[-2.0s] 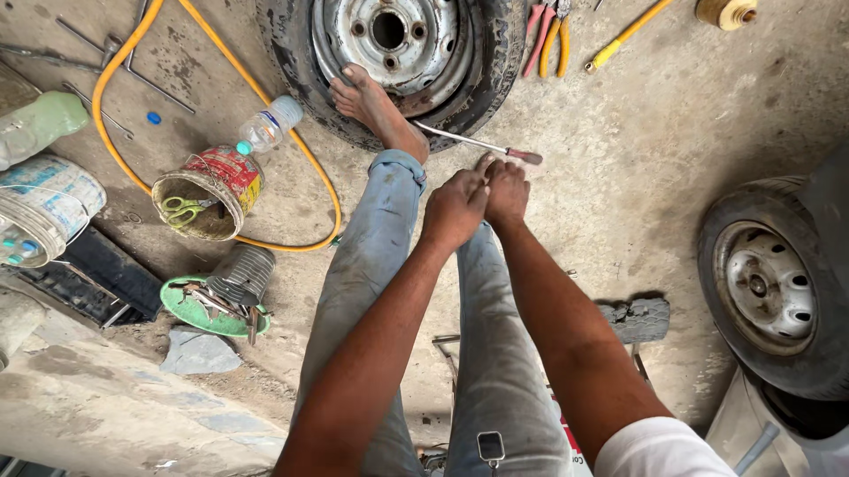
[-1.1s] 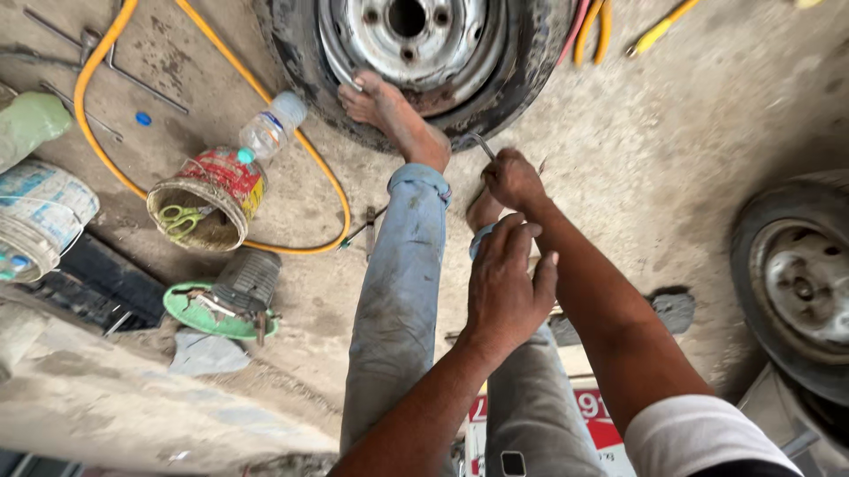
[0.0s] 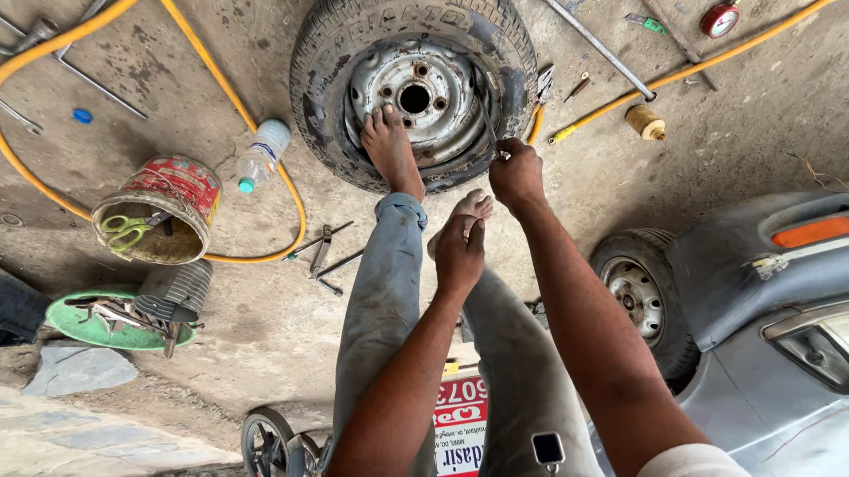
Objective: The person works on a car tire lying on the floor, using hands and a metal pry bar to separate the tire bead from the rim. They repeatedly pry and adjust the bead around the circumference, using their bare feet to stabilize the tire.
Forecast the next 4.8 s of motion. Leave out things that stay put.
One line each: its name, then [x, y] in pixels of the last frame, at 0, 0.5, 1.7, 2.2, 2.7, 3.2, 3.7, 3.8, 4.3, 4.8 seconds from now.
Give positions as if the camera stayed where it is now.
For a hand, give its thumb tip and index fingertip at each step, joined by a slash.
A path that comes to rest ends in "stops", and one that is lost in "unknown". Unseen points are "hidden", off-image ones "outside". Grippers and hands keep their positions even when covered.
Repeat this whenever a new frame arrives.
metal pry bar with red handle: [495, 139] [496, 145] [543, 122] [583, 74] [549, 69] [413, 152] [380, 179] [368, 185] [243, 223] [328, 189]
left hand: [479, 218]/[476, 210] [484, 212]/[481, 212] [596, 174]/[571, 169] [518, 184]/[507, 183] [493, 156]/[487, 151] [386, 132]/[402, 138] [382, 155]/[394, 158] [384, 166]/[395, 170] [272, 231]/[274, 225] unknown
right hand: [502, 160]/[499, 144] [480, 144]/[484, 144] [532, 139]/[535, 146] [564, 80]/[576, 87] [545, 73]/[549, 64] [449, 161]/[452, 150] [421, 185]/[425, 179] [410, 196]/[419, 196] [292, 224]/[294, 225] [314, 173]/[323, 192]

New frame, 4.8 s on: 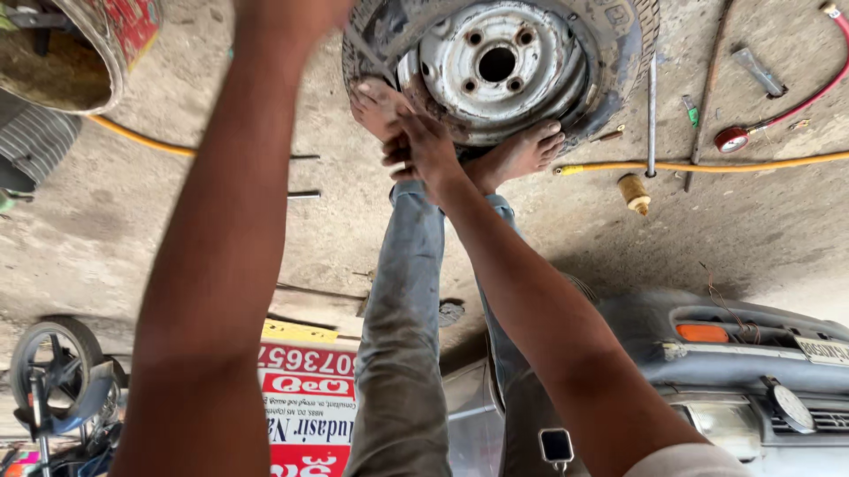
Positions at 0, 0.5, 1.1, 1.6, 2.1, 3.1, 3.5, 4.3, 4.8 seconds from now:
metal pry bar with red handle: [442, 144] [507, 145] [519, 132] [516, 124] [522, 115] [671, 170] [654, 97] [474, 132] [453, 150]
car tire on silver steel rim: [496, 64] [496, 64] [496, 94] [492, 100] [488, 87] stops
right hand: [398, 103]/[386, 130] [530, 124]/[524, 123] [548, 117]/[536, 121] [550, 110]/[543, 113] [543, 109]/[528, 113] [729, 189]/[718, 181] [754, 137]/[764, 145] [512, 163]/[511, 161] [472, 179]/[470, 195]

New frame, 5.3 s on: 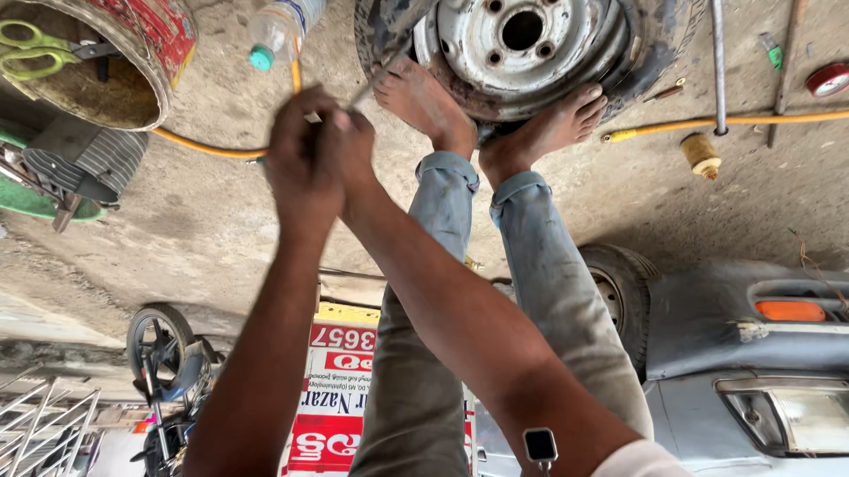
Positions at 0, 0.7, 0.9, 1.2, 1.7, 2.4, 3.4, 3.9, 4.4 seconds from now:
metal pry bar with red handle: [361, 95] outside [456, 37] [599, 115] [497, 99] [489, 106] [487, 85] [486, 75] [514, 71]
left hand: [343, 123]/[329, 105] [379, 12]/[359, 9] [493, 66]/[479, 54] [576, 206]/[567, 149] [489, 63]/[491, 64] [483, 75]/[478, 82] unknown
right hand: [333, 104]/[315, 111] [561, 138]/[558, 148] [573, 119]/[562, 132] [563, 160]/[551, 144] [513, 138]/[516, 147] [509, 133]/[499, 149] outside [486, 133]/[490, 139] [528, 109]/[526, 107]

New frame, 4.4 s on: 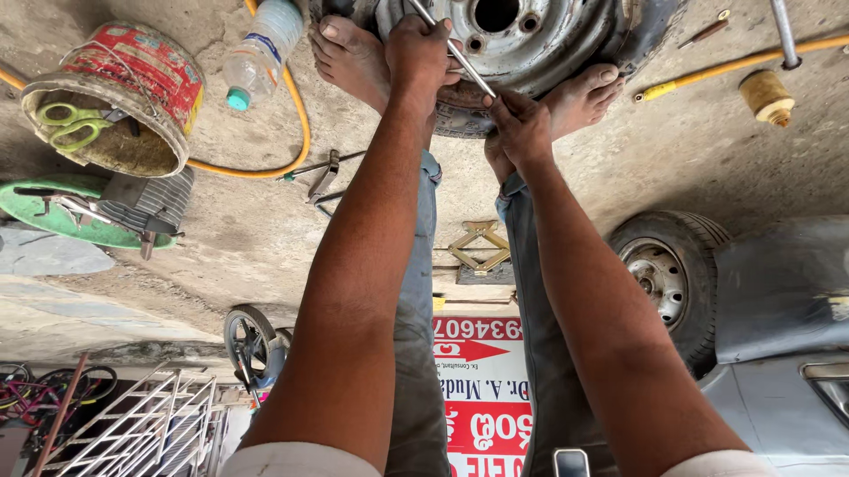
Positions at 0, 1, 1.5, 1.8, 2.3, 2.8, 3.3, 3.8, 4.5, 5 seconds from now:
metal pry bar with red handle: [462, 61] [385, 74] [371, 20] outside [382, 32] outside [422, 54] [466, 97] [440, 37] [465, 29]
car tire on silver steel rim: [495, 12] [495, 12] [495, 12] [495, 12] [495, 12] outside [511, 6] stops
left hand: [445, 24]/[445, 34] [418, 162]/[393, 116] [377, 65]/[364, 30] outside [353, 79]/[355, 50] [446, 37]/[437, 32] [423, 125]/[404, 102] [451, 75]/[435, 65] outside/[428, 0] outside
right hand: [486, 101]/[490, 97] [397, 109]/[380, 122] [314, 70]/[291, 82] outside [498, 60]/[496, 70] [645, 44]/[646, 61] [497, 111]/[484, 124] [452, 148]/[447, 157] [459, 105]/[476, 112] [485, 75]/[494, 73]

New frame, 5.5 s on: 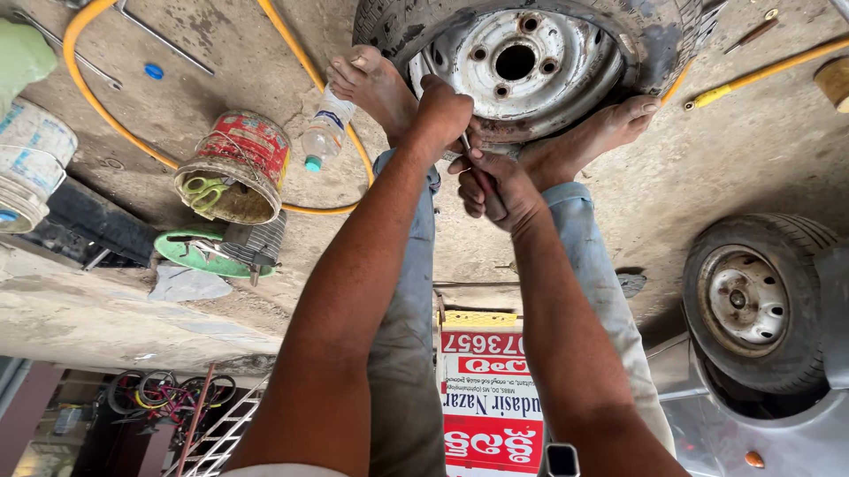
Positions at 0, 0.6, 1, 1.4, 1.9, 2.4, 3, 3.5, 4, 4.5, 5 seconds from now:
metal pry bar with red handle: [463, 138] [346, 80] [388, 84] [429, 52] [456, 105] [465, 91] [470, 135] [397, 54] [480, 115] [463, 91] [464, 88]
left hand: [466, 101]/[445, 84] [311, 32]/[302, 28] outside [421, 111]/[418, 104] [453, 73]/[446, 76] [468, 71]/[449, 56] [470, 102]/[465, 100] [363, 38]/[360, 37] outside [468, 82]/[464, 91] [468, 53]/[456, 66]
right hand: [477, 145]/[468, 166] [315, 59]/[314, 65] [373, 79]/[354, 96] [421, 161]/[424, 144] [478, 165]/[483, 157] [491, 149]/[488, 146] [492, 158]/[478, 161] [363, 35]/[335, 37] [433, 100]/[437, 77] [471, 163]/[481, 169] [481, 138]/[471, 154]

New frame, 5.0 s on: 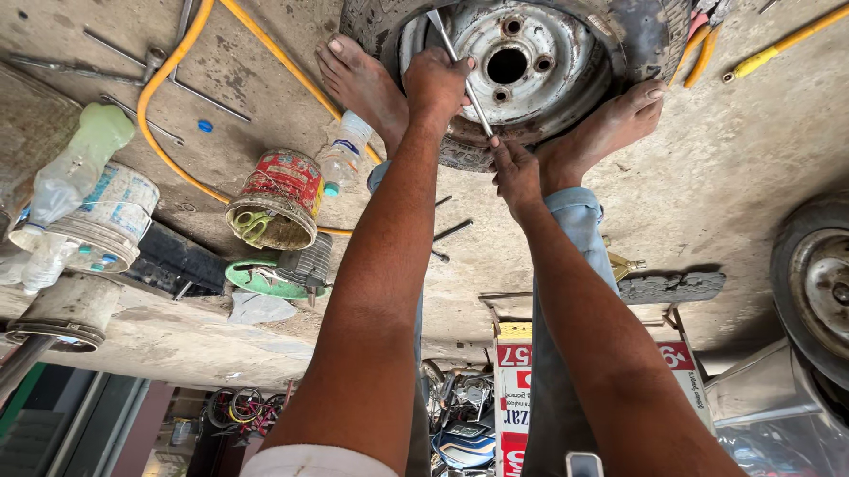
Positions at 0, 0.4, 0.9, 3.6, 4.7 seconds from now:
metal pry bar with red handle: [471, 95] [488, 90] [479, 105] hidden [491, 94]
car tire on silver steel rim: [505, 66] [505, 66] [505, 66] [520, 71] [528, 68]
left hand: [470, 61]/[461, 76] [473, 44]/[461, 47] [486, 42]/[477, 44] unknown
right hand: [494, 141]/[487, 158] [500, 125]/[498, 141] [498, 136]/[475, 139] [630, 77]/[638, 67] [503, 144]/[500, 150]

